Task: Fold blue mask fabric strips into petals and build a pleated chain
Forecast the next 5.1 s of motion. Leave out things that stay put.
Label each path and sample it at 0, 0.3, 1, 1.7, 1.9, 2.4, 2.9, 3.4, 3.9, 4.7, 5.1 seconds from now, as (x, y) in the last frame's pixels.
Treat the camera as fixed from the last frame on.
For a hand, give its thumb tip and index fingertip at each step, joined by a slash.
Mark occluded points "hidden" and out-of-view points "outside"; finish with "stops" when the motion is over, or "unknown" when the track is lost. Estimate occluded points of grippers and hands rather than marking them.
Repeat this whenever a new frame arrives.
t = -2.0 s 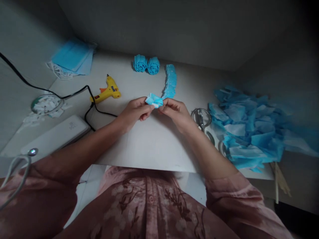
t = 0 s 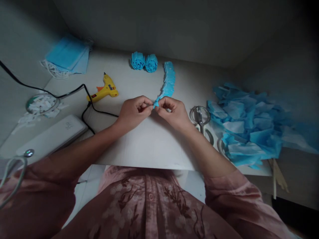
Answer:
folded blue fabric petal: (156, 104) (156, 104) (156, 104) (156, 98) (156, 99) (152, 97) (153, 100) (152, 100) (154, 97) (155, 101) (154, 101)
left hand: (151, 108)/(150, 109) (149, 108)/(151, 110) (150, 107)/(151, 110) (146, 99)/(147, 98) (149, 98)/(150, 98) (146, 101)/(143, 105) (153, 104)/(149, 109) (153, 104)/(148, 110) (152, 102)/(147, 106) (153, 105)/(147, 110) (151, 105)/(151, 108)
right hand: (153, 108)/(158, 110) (155, 108)/(158, 110) (155, 108)/(158, 110) (159, 104)/(162, 107) (159, 104)/(162, 107) (163, 100)/(162, 98) (156, 106)/(156, 109) (158, 104)/(156, 109) (167, 95)/(165, 103) (158, 101)/(161, 108) (158, 100)/(162, 109)

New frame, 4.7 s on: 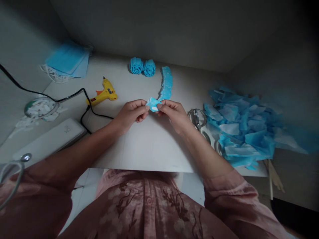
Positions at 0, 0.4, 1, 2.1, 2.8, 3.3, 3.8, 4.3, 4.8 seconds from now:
left hand: (151, 108)/(145, 113) (149, 108)/(149, 111) (149, 106)/(146, 108) (145, 103)/(143, 105) (150, 109)/(150, 110) (150, 110)/(149, 110) (153, 109)/(150, 112) (150, 112)/(147, 113) (147, 110)/(144, 112)
right hand: (155, 104)/(159, 111) (156, 103)/(159, 112) (153, 107)/(156, 114) (155, 104)/(156, 111) (155, 105)/(159, 110) (153, 108)/(156, 111) (154, 103)/(158, 110) (150, 109)/(158, 114) (152, 108)/(155, 113)

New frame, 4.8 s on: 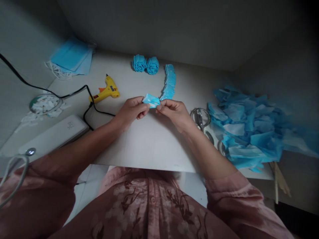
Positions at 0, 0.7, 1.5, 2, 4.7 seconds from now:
folded blue fabric petal: (152, 101) (155, 97) (156, 102) (156, 102) (176, 97)
left hand: (150, 108)/(147, 110) (151, 104)/(149, 108) (149, 109)/(150, 109) (151, 108)/(151, 110) (84, 122)/(92, 118)
right hand: (155, 106)/(158, 111) (159, 103)/(162, 108) (156, 108)/(155, 111) (156, 108)/(154, 111) (178, 103)/(179, 108)

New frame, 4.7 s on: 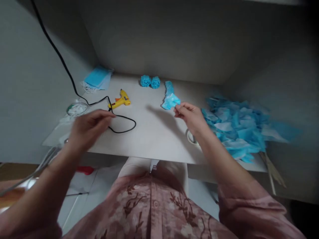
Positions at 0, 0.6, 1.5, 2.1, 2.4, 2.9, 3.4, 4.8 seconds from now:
folded blue fabric petal: (172, 101) (166, 117) (175, 98) (181, 96) (169, 107) (171, 104) stops
pleated blue petal chain: (169, 92) (169, 92) (170, 93) (170, 92) (171, 92) (171, 91) (172, 90) (174, 88)
left hand: (110, 117)/(113, 116) (162, 114)/(161, 117) (164, 100)/(161, 104) (165, 97)/(164, 97) (166, 97)/(165, 97) (167, 98)/(166, 98) (168, 98)/(167, 98) (171, 103)/(169, 98)
right hand: (174, 105)/(176, 109) (173, 121)/(170, 119) (179, 100)/(181, 100) (184, 98)/(184, 100) (173, 105)/(173, 106) (175, 104)/(178, 100) stops

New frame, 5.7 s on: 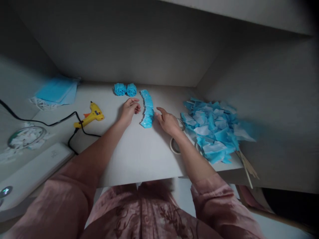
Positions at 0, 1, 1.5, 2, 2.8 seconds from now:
handful of blue and white fabric pieces: hidden hidden hidden (224, 84) (150, 141)
left hand: (138, 105)/(138, 101) (140, 100)/(141, 102) (139, 103)/(142, 103) (138, 103)/(141, 102) (125, 111)/(131, 106)
right hand: (155, 113)/(156, 109) (222, 100)/(222, 96) (223, 97)/(224, 106) (227, 78)/(225, 75) (130, 123)/(124, 116)

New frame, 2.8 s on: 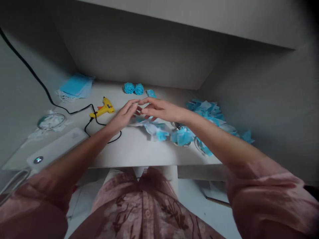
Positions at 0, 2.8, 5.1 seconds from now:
left hand: (136, 105)/(140, 102) (120, 153)/(125, 149) (111, 154)/(120, 148)

